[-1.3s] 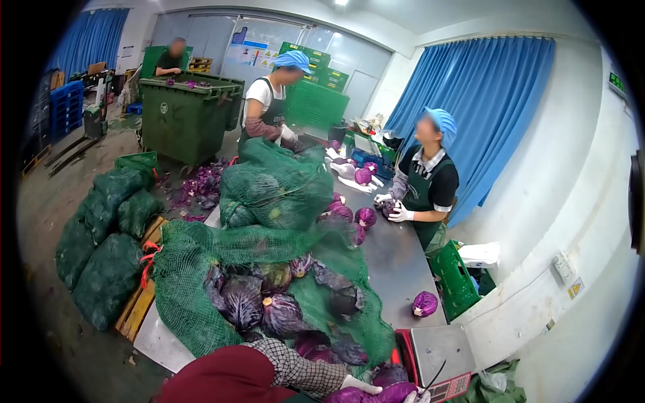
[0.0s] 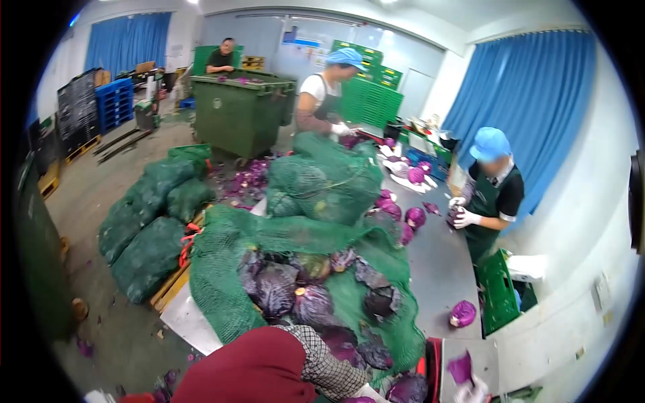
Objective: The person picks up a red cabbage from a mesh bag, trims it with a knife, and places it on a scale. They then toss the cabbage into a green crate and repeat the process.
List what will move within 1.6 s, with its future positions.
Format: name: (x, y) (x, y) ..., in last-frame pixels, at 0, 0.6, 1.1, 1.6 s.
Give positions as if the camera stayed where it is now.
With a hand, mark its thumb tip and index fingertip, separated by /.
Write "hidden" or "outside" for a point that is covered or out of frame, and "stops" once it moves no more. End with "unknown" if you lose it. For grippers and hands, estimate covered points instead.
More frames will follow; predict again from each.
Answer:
trimmed red cabbage: (359, 400) outside outside outside
left hand: (401, 391)/outside (381, 387)/outside outside outside/(441, 400)
right hand: (461, 374)/(464, 369) outside outside outside

